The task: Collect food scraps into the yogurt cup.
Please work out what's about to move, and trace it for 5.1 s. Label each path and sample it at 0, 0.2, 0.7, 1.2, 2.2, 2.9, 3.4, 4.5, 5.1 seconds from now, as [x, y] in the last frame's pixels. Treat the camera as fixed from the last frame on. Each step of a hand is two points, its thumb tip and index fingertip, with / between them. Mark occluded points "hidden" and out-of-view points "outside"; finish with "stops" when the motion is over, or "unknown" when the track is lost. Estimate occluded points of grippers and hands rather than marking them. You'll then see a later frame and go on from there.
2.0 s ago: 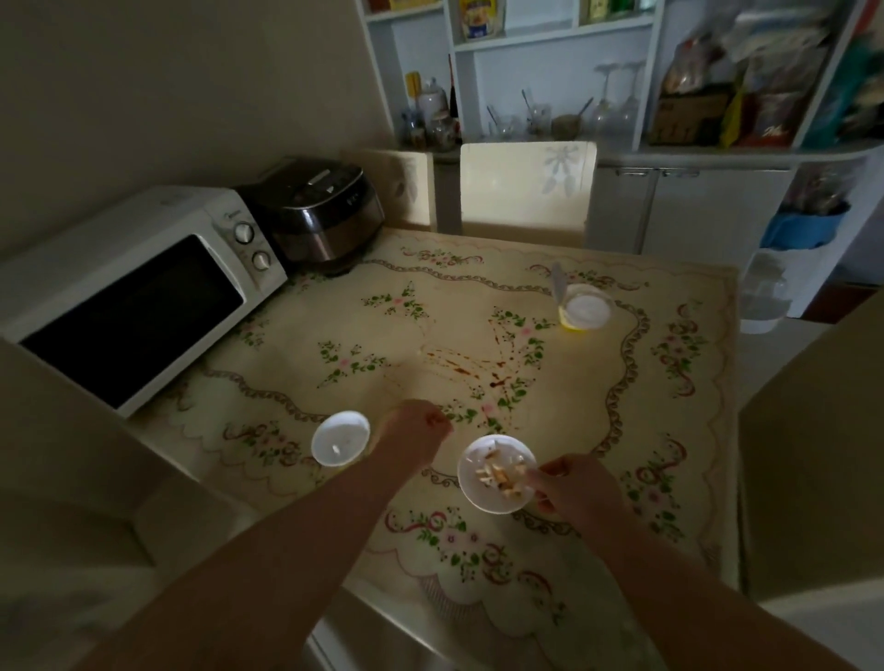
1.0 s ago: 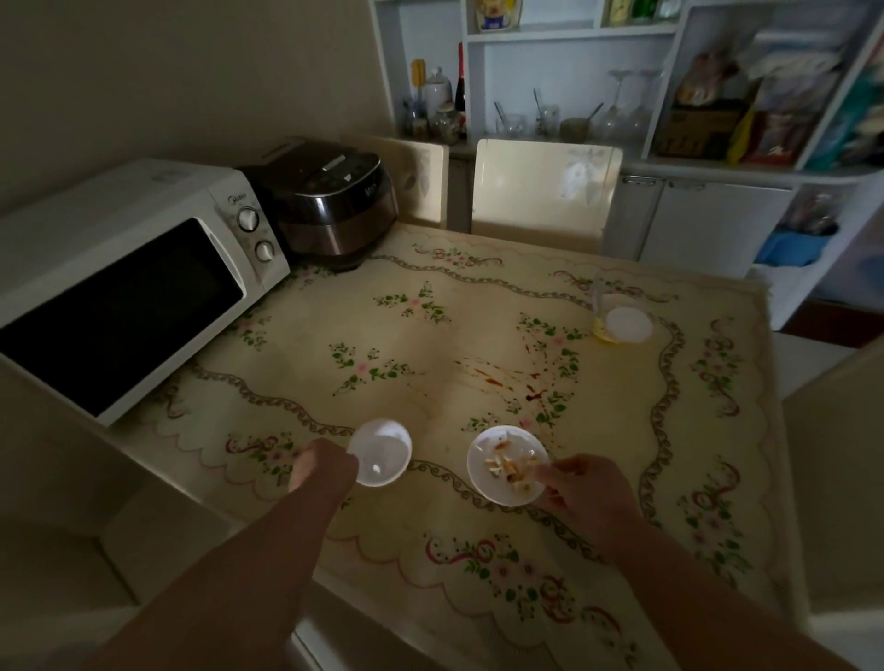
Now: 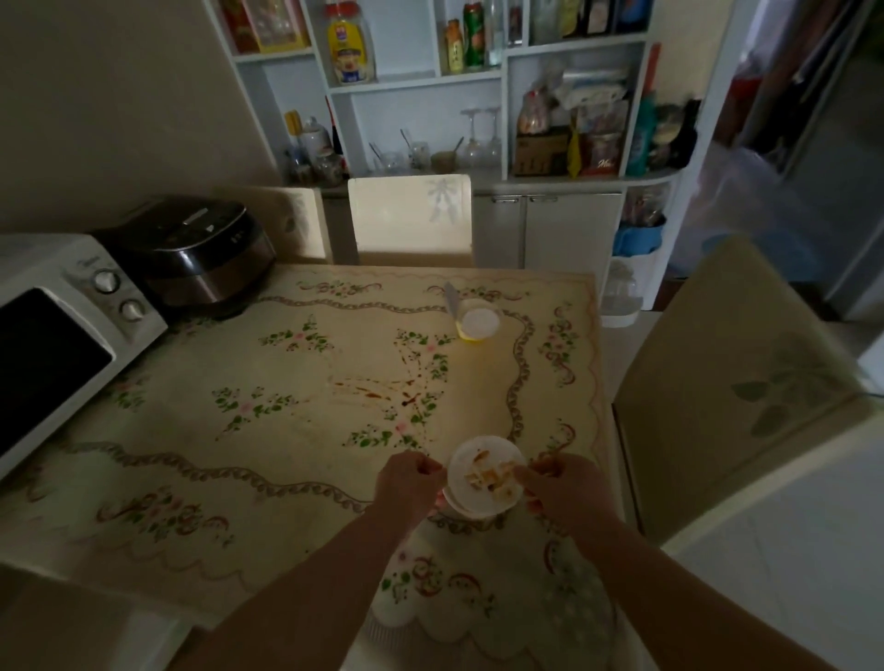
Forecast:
open yogurt cup: [470, 506] [473, 503] [412, 418] [392, 366] [402, 351] stops
round white plastic lid: [488, 475] [479, 463] [425, 392] [405, 349] [412, 337] stops
food scraps: [489, 476] [481, 463] [427, 392] [407, 349] [413, 337] stops
left hand: [444, 474]/[443, 483] [439, 478]/[441, 487] [392, 407]/[392, 411] [377, 360]/[377, 365] [386, 344]/[387, 350] [381, 347]/[381, 353] [382, 340]/[381, 349] stops
right hand: [512, 466]/[525, 476] [512, 448]/[521, 471] [501, 399]/[499, 411] [494, 355]/[493, 355] [486, 315]/[479, 325] [466, 315]/[470, 319] [473, 321]/[479, 324] [477, 312]/[470, 322] [472, 322]/[470, 326]

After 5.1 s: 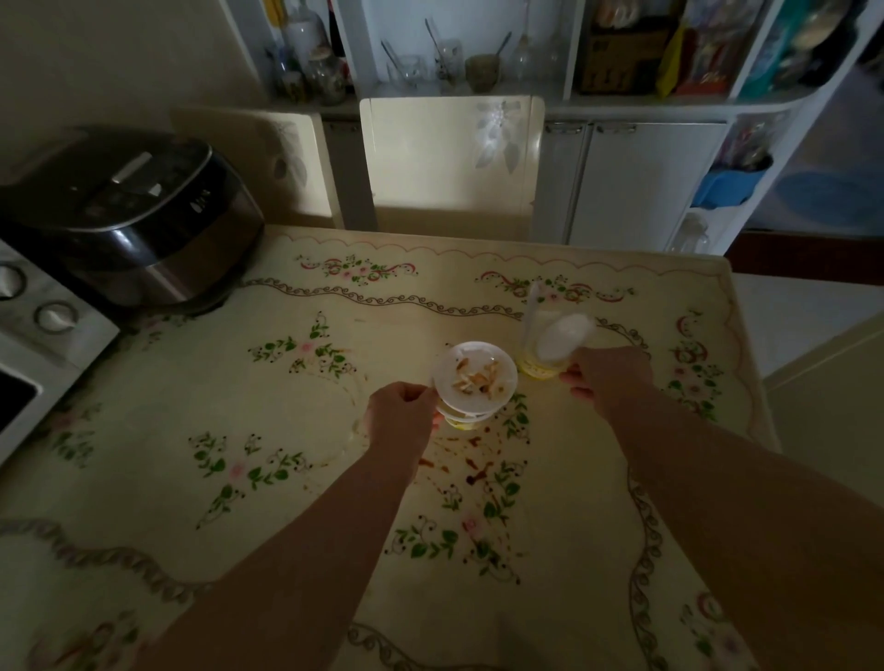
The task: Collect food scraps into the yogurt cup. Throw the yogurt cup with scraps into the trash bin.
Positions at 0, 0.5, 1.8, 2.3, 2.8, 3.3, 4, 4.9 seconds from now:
open yogurt cup: [466, 416] [492, 410] [823, 638] outside outside outside hidden hidden
round white plastic lid: [475, 378] [506, 372] outside outside outside outside hidden hidden
yellow yogurt cup with peeled foil and lid: [552, 346] [603, 373] outside outside hidden hidden hidden hidden
food scraps: [477, 378] [508, 367] [798, 519] outside outside outside hidden outside
left hand: [436, 386]/[434, 398] [470, 388]/[469, 403] outside unknown
right hand: [572, 355]/[574, 366] [636, 393]/[643, 408] outside unknown

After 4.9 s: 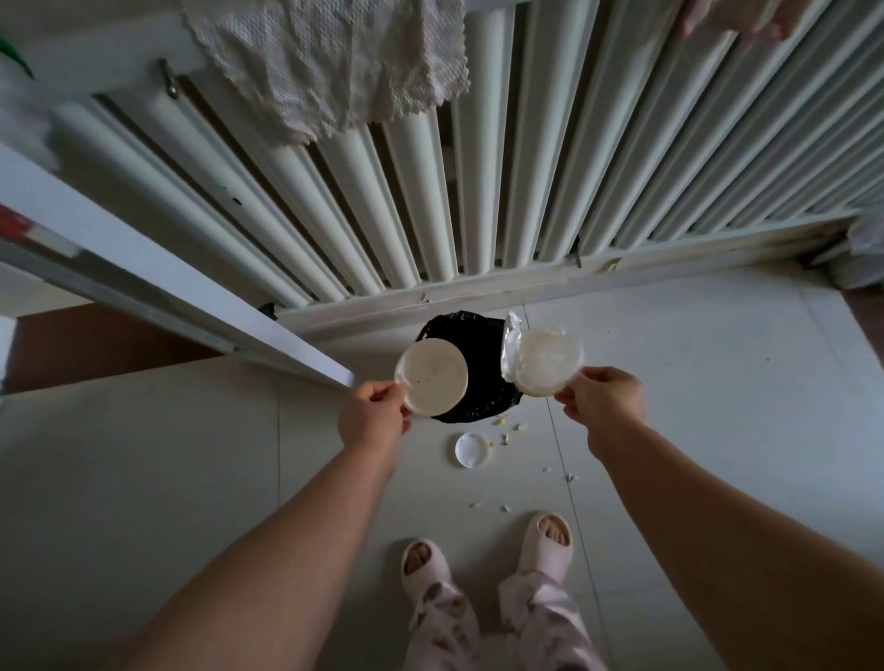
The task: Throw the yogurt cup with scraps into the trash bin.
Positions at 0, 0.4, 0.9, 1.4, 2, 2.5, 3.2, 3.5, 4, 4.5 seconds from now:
open yogurt cup: [431, 378] [435, 386] [424, 397] [460, 364] stops
yellow yogurt cup with peeled foil and lid: [544, 361] [527, 370] [464, 387] [464, 387] [464, 387] [464, 387] hidden hidden hidden hidden
left hand: [398, 386]/[397, 386] [414, 389]/[415, 389] [405, 402]/[406, 399] [434, 399]/[438, 393] [460, 457]/[466, 455] [497, 445]/[501, 441] [496, 433]/[493, 409] [509, 444]/[505, 412] [510, 438]/[509, 436] [508, 414]/[510, 411]
right hand: [572, 377]/[574, 375] [550, 378]/[549, 375] [520, 390]/[514, 392] [536, 407]/[529, 416] [558, 468]/[556, 480] [544, 449]/[538, 442] [525, 427]/[522, 426] [536, 422]/[533, 420] [533, 432]/[525, 432] [529, 381]/[525, 375]

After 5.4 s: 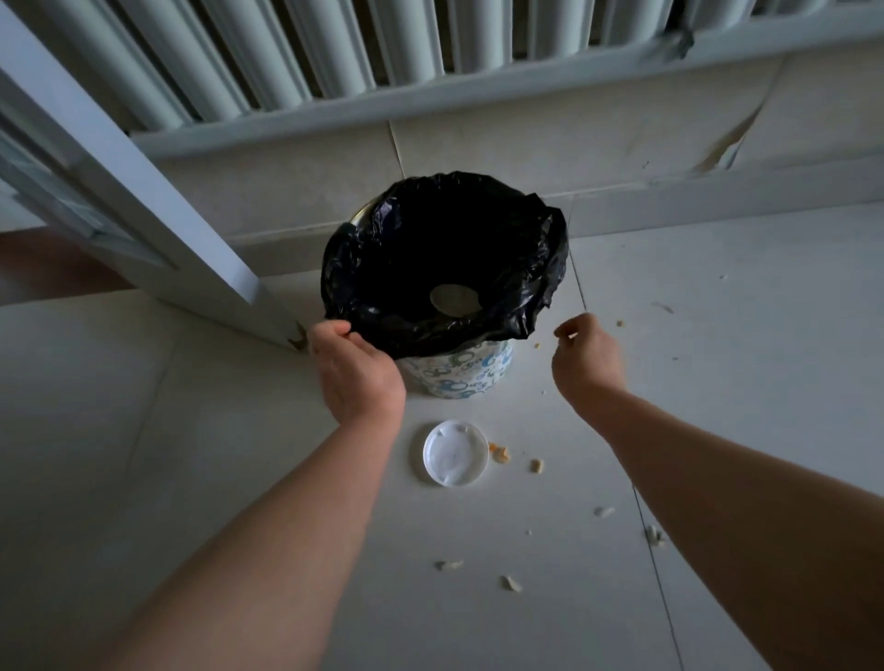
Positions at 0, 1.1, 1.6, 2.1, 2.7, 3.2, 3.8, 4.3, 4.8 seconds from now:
round white plastic lid: [456, 454] [507, 444] [472, 299] hidden hidden hidden hidden hidden hidden
food scraps: [503, 454] [503, 454] [503, 454] [503, 454] [501, 451] [513, 467] [589, 479] [652, 520] [653, 534]
left hand: [343, 335]/[337, 325] [469, 440]/[468, 438] [426, 314]/[424, 317] [385, 388]/[393, 384] [443, 483]/[444, 475] [440, 539]/[441, 520] [494, 570]/[505, 559] [546, 526]/[547, 527] [601, 497]/[603, 487]
right hand: [577, 344]/[560, 330] [598, 406]/[585, 395] [548, 231]/[532, 220] [582, 375]/[552, 366] [507, 457]/[491, 431] [507, 469]/[508, 463] [593, 488]/[580, 488] [666, 514]/[650, 509] [678, 541]/[653, 500]

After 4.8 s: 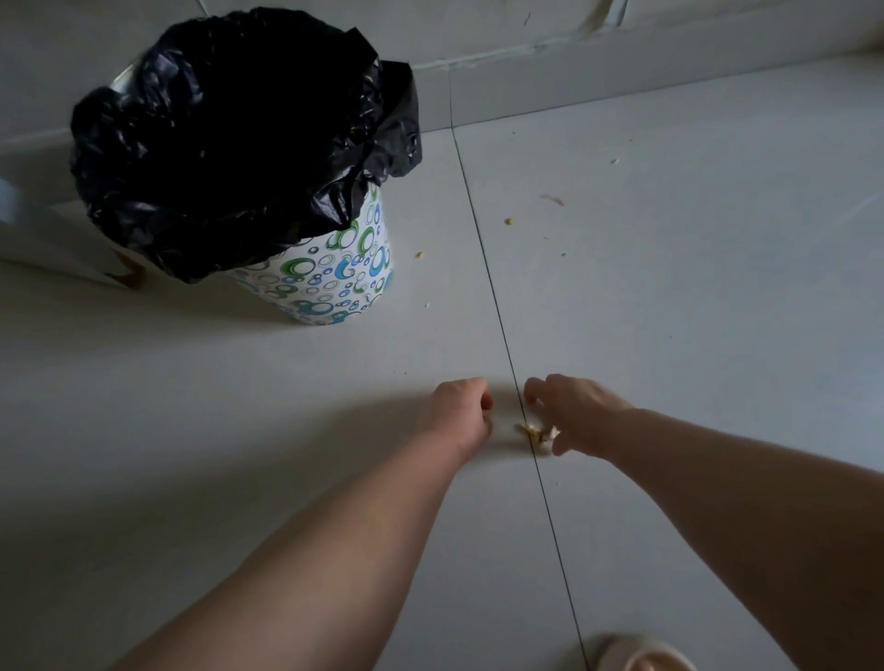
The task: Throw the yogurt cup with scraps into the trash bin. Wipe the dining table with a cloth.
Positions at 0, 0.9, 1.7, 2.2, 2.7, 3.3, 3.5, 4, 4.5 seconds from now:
food scraps: [539, 437] [466, 306] [269, 152] hidden hidden hidden hidden hidden hidden
left hand: [483, 409]/[487, 399] [454, 305]/[456, 302] [180, 96]/[199, 82] [129, 53]/[155, 58] outside unknown
right hand: [557, 441]/[535, 404] [469, 303]/[465, 299] [288, 80]/[278, 62] [242, 58]/[209, 58] outside unknown

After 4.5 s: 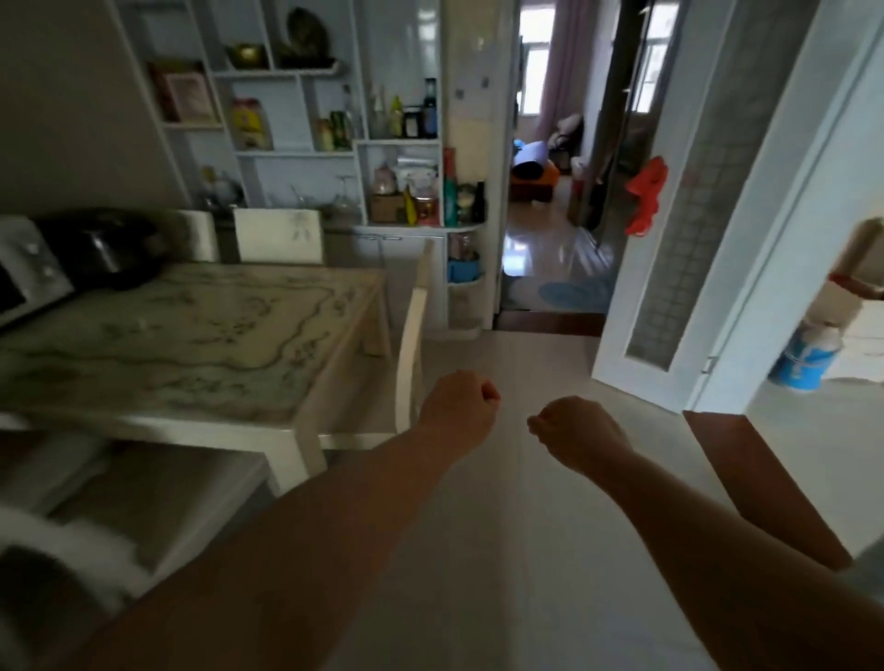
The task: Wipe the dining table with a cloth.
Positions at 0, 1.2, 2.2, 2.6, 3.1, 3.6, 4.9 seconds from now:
left hand: [491, 397]/[495, 401] [421, 366]/[421, 367] unknown
right hand: [529, 414]/[538, 436] [441, 375]/[444, 392] unknown

